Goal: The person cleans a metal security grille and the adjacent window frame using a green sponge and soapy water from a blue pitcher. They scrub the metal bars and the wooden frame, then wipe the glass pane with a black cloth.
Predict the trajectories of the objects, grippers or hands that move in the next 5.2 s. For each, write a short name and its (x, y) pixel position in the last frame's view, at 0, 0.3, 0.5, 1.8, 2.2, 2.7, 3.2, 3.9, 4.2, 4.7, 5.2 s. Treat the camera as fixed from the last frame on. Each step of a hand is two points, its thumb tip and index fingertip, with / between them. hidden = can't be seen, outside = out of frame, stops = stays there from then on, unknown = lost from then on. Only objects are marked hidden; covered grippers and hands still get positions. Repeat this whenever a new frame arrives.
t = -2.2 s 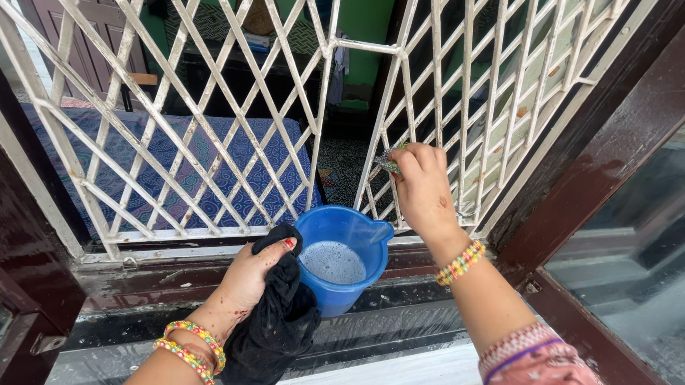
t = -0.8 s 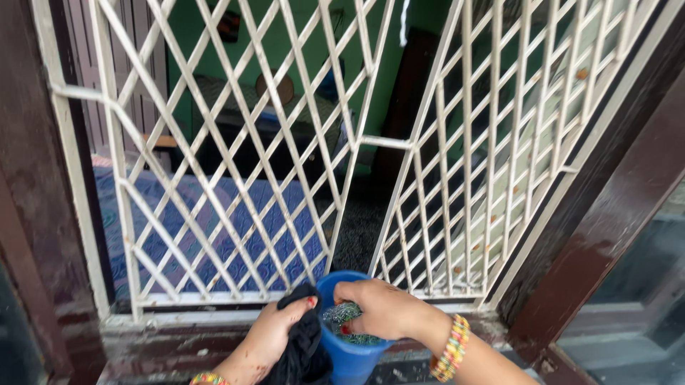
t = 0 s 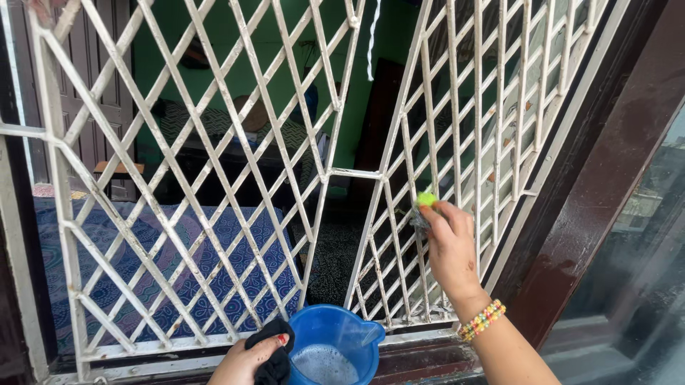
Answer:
blue plastic pitcher: (330, 349) (332, 351) (333, 348) (327, 362) (262, 368) (265, 378) outside outside (297, 381) (316, 369) (357, 369)
black cloth: (273, 358) (275, 361) (274, 370) outside outside outside outside outside outside outside outside
green sponge with steel wool: (424, 207) (425, 194) (380, 175) (347, 271) (372, 308) (396, 345) (398, 372) outside outside (380, 361) (589, 331)
left hand: (280, 350)/(285, 335) (283, 330)/(289, 336) (284, 330)/(294, 337) (273, 353)/(278, 359) (188, 379)/(194, 365) outside outside outside outside (256, 376)/(258, 366) (302, 363)/(305, 364)
right hand: (433, 232)/(423, 208) (435, 209)/(434, 192) (383, 197)/(383, 173) (371, 286)/(349, 276) (329, 352)/(312, 345) (426, 363)/(399, 344) outside/(401, 370) outside outside/(465, 377) outside/(384, 362) (599, 369)/(587, 338)

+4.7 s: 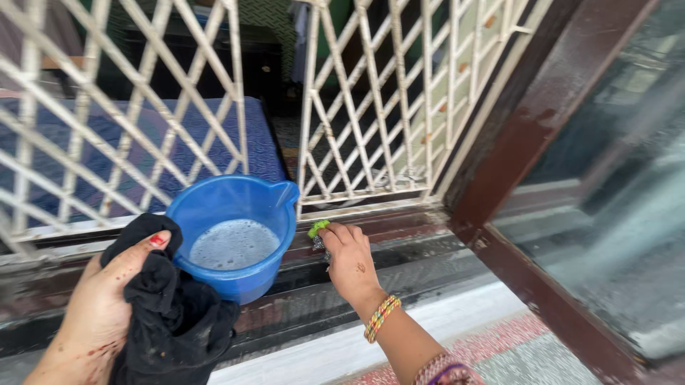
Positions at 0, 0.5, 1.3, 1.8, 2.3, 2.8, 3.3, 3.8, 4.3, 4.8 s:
blue plastic pitcher: (234, 235) (292, 239) (419, 246) (446, 249) (448, 253) (448, 261) (433, 264) (413, 266) (404, 276) (357, 280)
black cloth: (173, 315) (236, 292) (353, 284) (377, 280) (381, 270) (382, 293) (368, 301) (351, 308) (331, 327) (284, 353)
green sponge with steel wool: (319, 232) (538, 185) (596, 200) outside outside (526, 224) (622, 267) (596, 256) (455, 225) (337, 295)
left hand: (155, 240)/(163, 232) (226, 233)/(234, 236) (361, 228)/(366, 236) (386, 229)/(391, 229) (381, 258)/(394, 229) (387, 240)/(394, 240) (372, 247)/(377, 247) (357, 251)/(359, 256) (357, 264)/(355, 275) (313, 277)/(311, 295)
right hand: (339, 256)/(323, 233) (539, 223)/(533, 192) (601, 239)/(582, 205) outside outside (534, 249)/(530, 227) (611, 296)/(621, 269) (604, 286)/(600, 259) (477, 243)/(464, 217) (352, 306)/(330, 290)

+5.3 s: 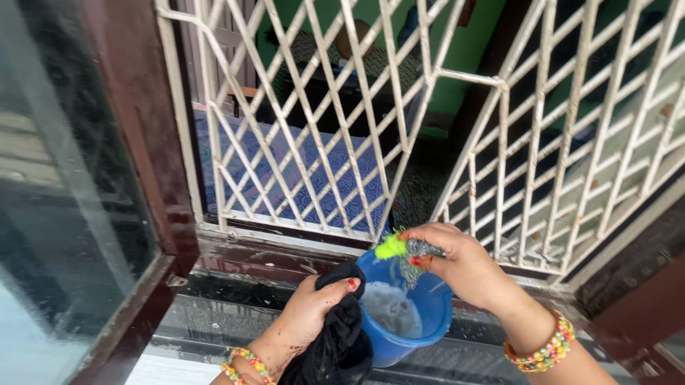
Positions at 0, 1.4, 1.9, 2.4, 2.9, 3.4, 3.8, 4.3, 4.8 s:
blue plastic pitcher: (401, 305) (312, 245) (317, 234) (318, 220) (307, 216) (306, 230) (304, 249) (307, 261) (299, 269)
black cloth: (336, 340) (256, 301) (265, 295) (267, 282) (255, 264) (257, 273) (250, 286) (249, 293) (242, 316)
green sponge with steel wool: (402, 252) (401, 142) (403, 175) (402, 79) (360, 76) (310, 9) (311, 130) (313, 75) (341, 183)
left hand: (353, 282)/(356, 293) (253, 236)/(260, 237) (259, 222)/(269, 225) (256, 210)/(265, 217) (244, 208)/(256, 218) (250, 218)/(260, 232) (248, 236)/(260, 246) (253, 249)/(260, 256) (247, 257)/(256, 267)
right hand: (420, 262)/(404, 235) (407, 176)/(393, 149) (405, 209)/(401, 180) (424, 106)/(412, 79) (380, 112)/(356, 86) (348, 51)/(314, 25) (326, 166)/(305, 142) (346, 108)/(313, 87) (359, 202)/(337, 185)

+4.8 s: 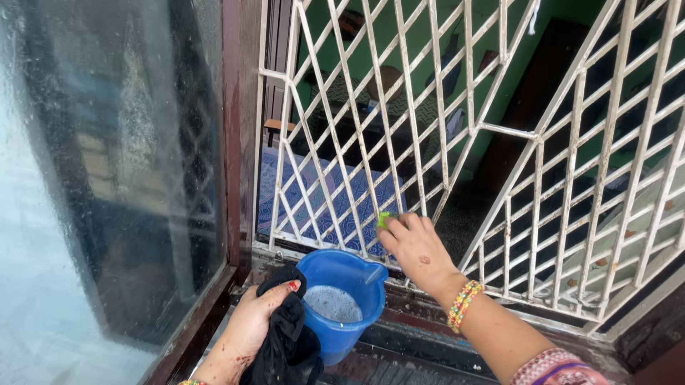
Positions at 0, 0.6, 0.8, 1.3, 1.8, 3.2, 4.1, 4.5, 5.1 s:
blue plastic pitcher: (339, 299) (333, 296) (335, 296) (339, 309) (366, 297) (352, 322) (397, 324) (428, 324) (438, 376)
black cloth: (285, 337) (280, 322) (281, 318) (287, 327) (295, 354) (291, 357) (341, 378) (372, 373) outside
green sponge with steel wool: (384, 221) (282, 56) (286, 128) (322, 245) hidden hidden (438, 359) (519, 373) (596, 358)
left hand: (294, 282)/(300, 292) (285, 285)/(290, 290) (287, 288)/(293, 293) (297, 296)/(302, 302) (320, 280)/(323, 289) (299, 301)/(306, 301) (344, 304)/(350, 300) (375, 301)/(379, 301) (386, 343)/(387, 347)
right hand: (400, 241)/(380, 222) (294, 86)/(274, 70) (301, 160)/(287, 146) (347, 252)/(320, 247) (339, 309)/(334, 311) (372, 302)/(364, 276) (441, 384)/(432, 369) outside/(522, 377) outside/(596, 358)

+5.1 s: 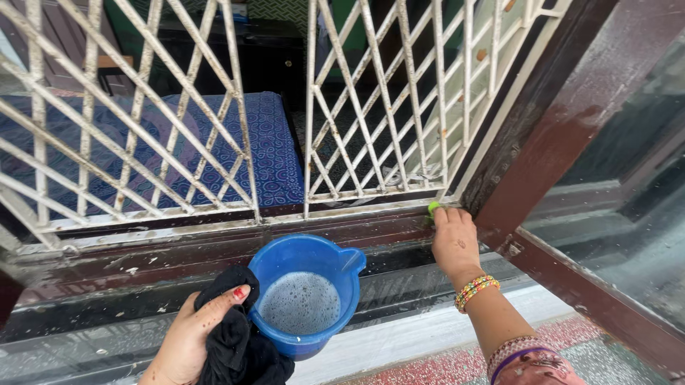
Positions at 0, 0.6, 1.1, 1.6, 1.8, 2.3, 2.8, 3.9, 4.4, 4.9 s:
blue plastic pitcher: (304, 293) (205, 331) (162, 362) (193, 363) (213, 352) (260, 306) (312, 279) (337, 246) (338, 254) (347, 255)
black cloth: (241, 342) outside outside outside outside (187, 371) (254, 334) (280, 310) (279, 311) (295, 301)
green sponge with steel wool: (435, 210) (218, 248) (128, 265) (17, 285) (96, 273) (304, 235) (413, 214) (423, 241) (434, 243) (446, 189)
left hand: (237, 291)/(246, 292) (125, 348)/(141, 345) (89, 383)/outside (123, 378)/outside (133, 362)/(141, 376) (191, 305)/(204, 309) (254, 271)/(263, 272) (277, 243)/(286, 240) (281, 247)/(289, 247) (290, 244)/(298, 248)
right hand: (442, 230)/(435, 210) (251, 253)/(223, 246) (58, 266)/(34, 253) (66, 284)/(21, 284) (133, 269)/(102, 273) (334, 238)/(304, 233) (420, 234)/(417, 215) (438, 254)/(430, 239) (446, 255)/(440, 240) (453, 218)/(450, 189)

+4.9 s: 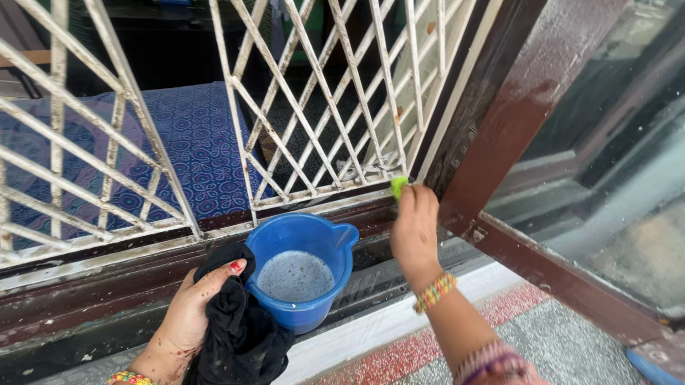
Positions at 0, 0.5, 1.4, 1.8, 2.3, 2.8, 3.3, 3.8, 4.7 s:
blue plastic pitcher: (299, 269) (299, 295) (326, 263) (349, 261) (362, 264) (355, 264) (347, 260) (342, 263) (235, 287)
black cloth: (241, 329) (231, 320) (266, 303) (300, 282) (308, 274) (301, 278) (289, 288) (281, 294) (162, 354)
green sponge with steel wool: (399, 188) hidden hidden (412, 150) (406, 169) (402, 184) (398, 198) (335, 273) (19, 222)
left hand: (231, 266)/(241, 267) (230, 302)/(242, 282) (283, 242)/(288, 252) (308, 239)/(312, 254) (310, 261)/(318, 250) (306, 240)/(315, 251) (298, 241)/(310, 248) (299, 240)/(305, 250) (170, 287)/(183, 285)
right hand: (408, 218)/(404, 189) (396, 216)/(402, 212) (313, 287)/(306, 285) (426, 165)/(407, 145) (430, 184)/(428, 171) (437, 161)/(439, 150) (416, 204)/(403, 185) (344, 279)/(318, 273) (35, 228)/(6, 179)

